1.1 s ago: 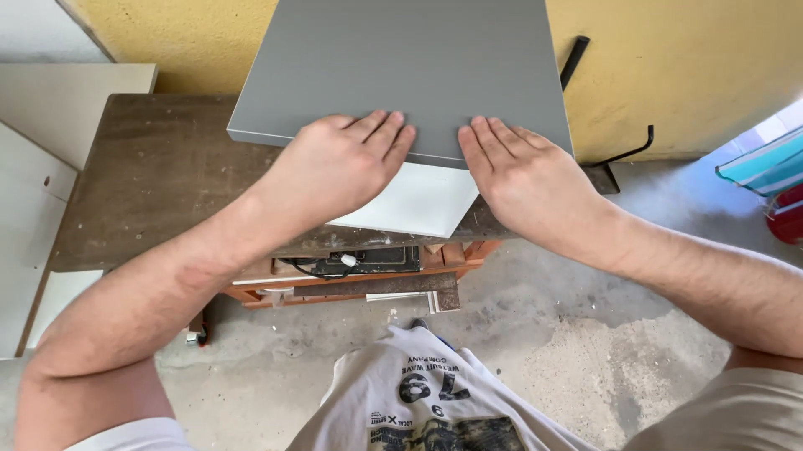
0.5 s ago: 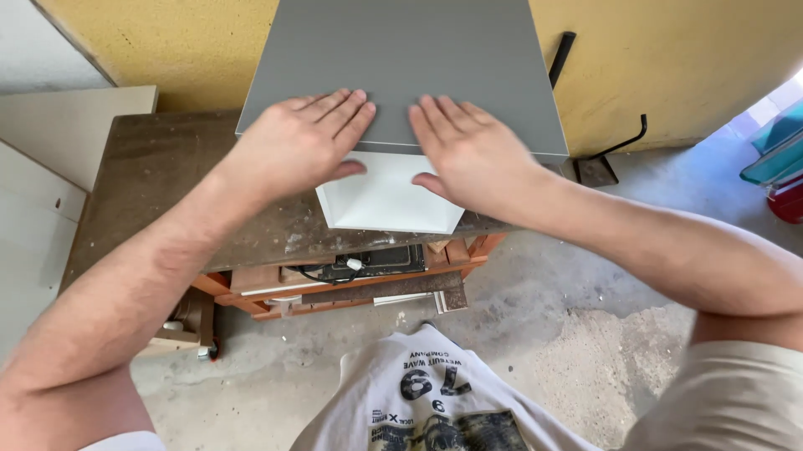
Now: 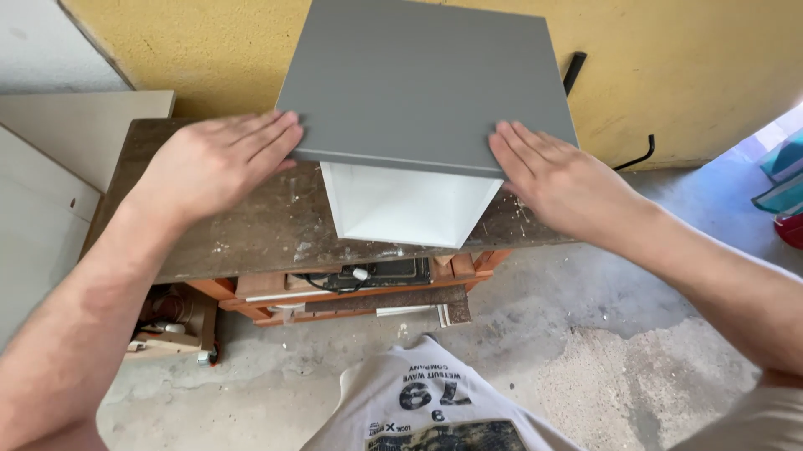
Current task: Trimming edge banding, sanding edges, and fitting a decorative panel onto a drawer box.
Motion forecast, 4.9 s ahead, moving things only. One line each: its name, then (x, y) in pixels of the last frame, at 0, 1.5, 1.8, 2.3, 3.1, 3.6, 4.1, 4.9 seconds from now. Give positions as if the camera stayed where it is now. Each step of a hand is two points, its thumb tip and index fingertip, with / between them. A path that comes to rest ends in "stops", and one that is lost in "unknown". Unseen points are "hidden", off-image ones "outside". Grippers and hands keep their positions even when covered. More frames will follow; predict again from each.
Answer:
gray decorative panel: (424, 85) (415, 13) outside outside outside outside (447, 41) (449, 63)
white drawer box: (404, 204) (413, 135) (413, 90) (421, 89) (422, 73) (448, 107) (473, 181) (473, 181)
left hand: (284, 162)/(296, 136) (341, 138)/(318, 123) (345, 128)/(336, 113) (352, 112)/(344, 100) (351, 117)/(347, 102) (378, 134)/(379, 129) (407, 114)/(432, 109) (445, 133)/(465, 147)
right hand: (523, 187)/(495, 150) (543, 74)/(526, 34) outside unknown

